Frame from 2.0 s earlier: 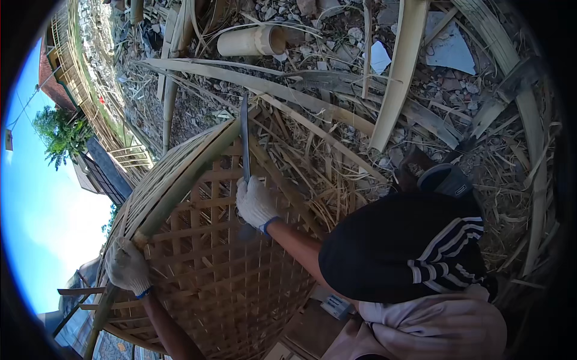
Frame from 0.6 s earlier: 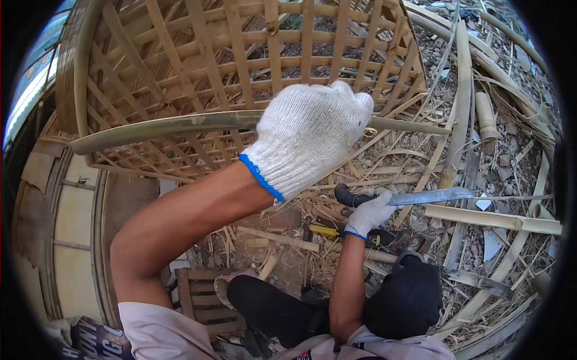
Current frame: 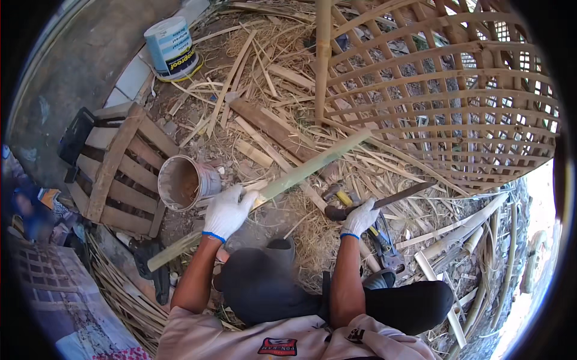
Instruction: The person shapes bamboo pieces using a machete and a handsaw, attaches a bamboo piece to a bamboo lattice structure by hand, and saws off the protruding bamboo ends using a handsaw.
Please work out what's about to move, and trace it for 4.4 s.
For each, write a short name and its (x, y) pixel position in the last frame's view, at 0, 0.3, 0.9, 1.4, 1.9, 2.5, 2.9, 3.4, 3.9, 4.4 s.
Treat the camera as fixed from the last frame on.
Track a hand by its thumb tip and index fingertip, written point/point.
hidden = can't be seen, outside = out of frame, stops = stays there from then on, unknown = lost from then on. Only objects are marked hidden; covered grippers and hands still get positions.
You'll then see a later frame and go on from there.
machete with black handle: (389, 200) (376, 180) (351, 167) (353, 168) (307, 164) (306, 182) (311, 161) (315, 166) (319, 158) (318, 153)
green bamboo strip: (257, 198) (247, 232) (269, 197) (280, 205) (280, 221) (286, 222) stops
left hand: (257, 194)/(245, 196) (249, 240)/(239, 242) (285, 194)/(275, 175) (291, 197)/(285, 191) (290, 212)/(285, 209) (292, 221)/(288, 215) (295, 213)/(292, 209) (295, 216)/(291, 214) (295, 216)/(289, 215) unknown
right hand: (373, 198)/(372, 196) (359, 195)/(357, 192) (353, 192)/(356, 186) (367, 190)/(373, 187) (329, 172)/(334, 170) (323, 176)/(332, 175) (328, 169)/(334, 171) (337, 177)/(339, 174) (333, 171)/(341, 178) (332, 166)/(340, 176)

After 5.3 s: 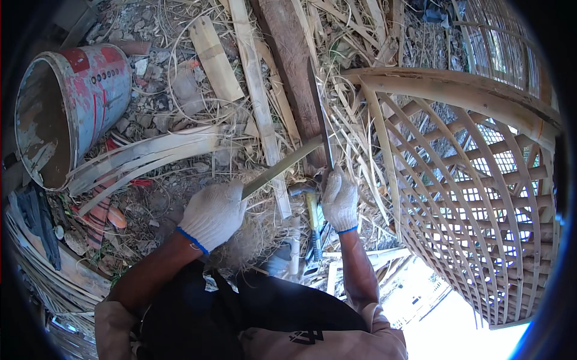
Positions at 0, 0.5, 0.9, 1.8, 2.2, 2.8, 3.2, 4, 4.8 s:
machete with black handle: (323, 128) (322, 136) (329, 135) (344, 135) (330, 140) (335, 141) (330, 144) (347, 145) (334, 141)
right hand: (332, 174)/(328, 180) (329, 176)/(330, 179) (337, 183)/(335, 185) (343, 187)/(335, 189) (333, 184)/(331, 186) (344, 189)/(336, 193) (333, 182)/(329, 182) (348, 191)/(339, 194) (338, 179)/(334, 181)

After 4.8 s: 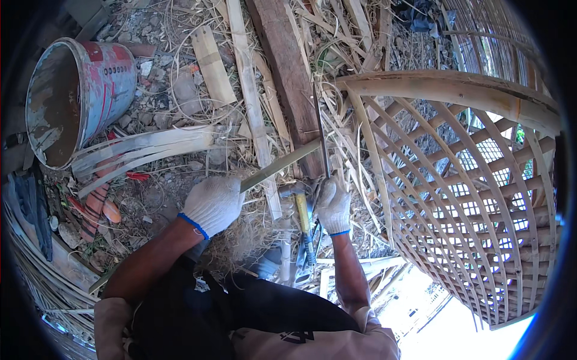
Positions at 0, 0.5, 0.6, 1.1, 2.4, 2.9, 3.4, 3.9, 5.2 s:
machete with black handle: (323, 144) (320, 143) (320, 143) (325, 140) (323, 145) (321, 148) (318, 149) (320, 153) (317, 161)
right hand: (327, 180)/(323, 183) (325, 179)/(320, 182) (327, 182)/(320, 189) (329, 181)/(323, 187) (323, 186)/(320, 191) (323, 185)/(325, 188) (324, 187)/(325, 185) (328, 185)/(325, 189) (328, 203)/(326, 203)

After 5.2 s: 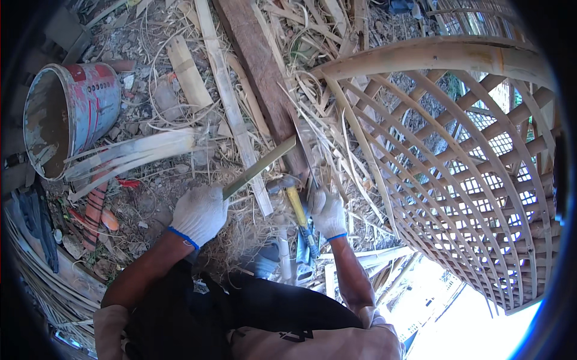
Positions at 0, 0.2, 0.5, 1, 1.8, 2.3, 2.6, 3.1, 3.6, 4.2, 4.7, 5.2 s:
machete with black handle: (305, 155) (308, 154) (307, 158) (325, 155) (314, 158) (308, 154) (311, 166) stops
green bamboo strip: (209, 204) (208, 208) (209, 205) (207, 196) (209, 198) (196, 194) (203, 195) (206, 181) (206, 178) (207, 168) (206, 166) (204, 157)
handsaw: (307, 232) (307, 232) (307, 232) (307, 232) (307, 232) (307, 232) (307, 232) (307, 232) (307, 232) (309, 249) (306, 245) (307, 243)
yellow-handled hammer: (298, 211) (298, 211) (298, 211) (298, 211) (298, 211) (298, 211) (298, 211) (295, 208) (289, 220) stops
left hand: (227, 201)/(216, 199) (224, 203)/(214, 200) (225, 201)/(215, 198) (228, 199)/(211, 188) (231, 181)/(228, 155) (267, 150)/(254, 134) (268, 146)/(256, 132) (266, 134)/(254, 138) (266, 132)/(250, 129) (273, 119)/(253, 119) (268, 100)/(250, 103) (270, 97)/(251, 100)
right hand: (318, 196)/(319, 196) (318, 199)/(316, 201) (318, 196)/(317, 198) (329, 189)/(328, 191) (315, 195)/(326, 187) (311, 193)/(324, 185) (316, 223)/(328, 214) (305, 248)/(319, 242) (289, 260)/(299, 254) (291, 271)/(301, 267) (289, 269)/(299, 266) (294, 277)/(300, 276)

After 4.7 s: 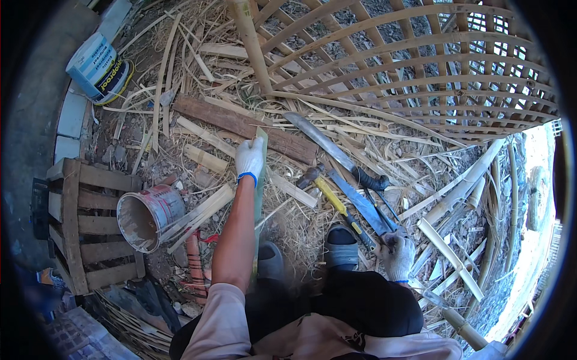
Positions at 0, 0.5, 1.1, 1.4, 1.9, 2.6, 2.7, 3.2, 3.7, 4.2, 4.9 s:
green bamboo strip: (258, 202) (252, 198) (242, 195) (236, 198) (235, 191) hidden hidden hidden hidden hidden hidden
handsaw: (370, 212) (373, 211) (336, 156) (273, 137) (259, 148) (258, 142) (260, 145) (258, 142) (262, 146) (264, 149) (258, 144)
left hand: (260, 136)/(256, 147) (258, 134)/(256, 144) (235, 130)/(238, 140) (242, 128)/(246, 142) (243, 130)/(243, 148) (245, 132)/(244, 150) (245, 131)/(245, 149) (243, 132)/(243, 150) stops
right hand: (386, 247)/(393, 239) (396, 253)/(401, 249) (413, 205)/(414, 194) (295, 170)/(298, 160) (281, 189)/(284, 167) (277, 180)/(279, 161) (280, 180)/(282, 161) (279, 176)/(280, 159) (280, 181)/(283, 162) (287, 188)/(289, 168) (282, 180)/(284, 163)

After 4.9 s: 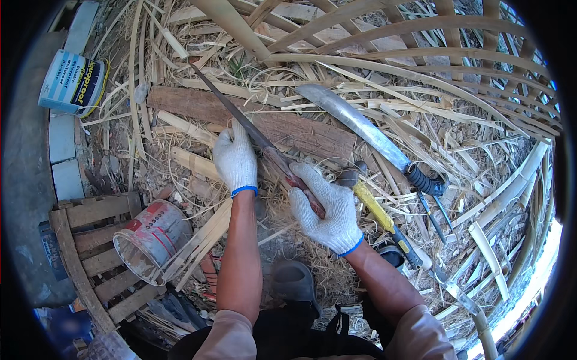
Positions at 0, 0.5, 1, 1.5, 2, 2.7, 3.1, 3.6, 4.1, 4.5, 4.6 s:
machete with black handle: (376, 139) (376, 139) (376, 139) (371, 135) (371, 130) (381, 141) (273, 139) (288, 122) (281, 125) (276, 120) (269, 133)
green bamboo strip: hidden hidden (248, 208) (224, 252) (261, 226) (262, 207) (261, 208) (262, 206) (263, 205) (259, 205) (258, 206)
handsaw: (261, 141) (278, 157) (373, 166) (420, 220) stops
left hand: (236, 120)/(244, 144) (236, 118)/(244, 142) (237, 119)/(248, 134) (224, 160)/(230, 149) (288, 142)/(267, 135) (285, 150)/(279, 155) (281, 150)/(277, 155) (282, 151)/(281, 154) (282, 150)/(280, 155) stops
right hand: (302, 199)/(303, 172) (319, 214)/(320, 187) (413, 253)/(415, 224) (425, 180)/(426, 165) (400, 169)/(405, 150) (425, 192)/(421, 172) (319, 150)/(330, 137) (314, 138)/(331, 133) (311, 141)/(328, 135) (309, 134)/(322, 132) (307, 137)/(322, 135)

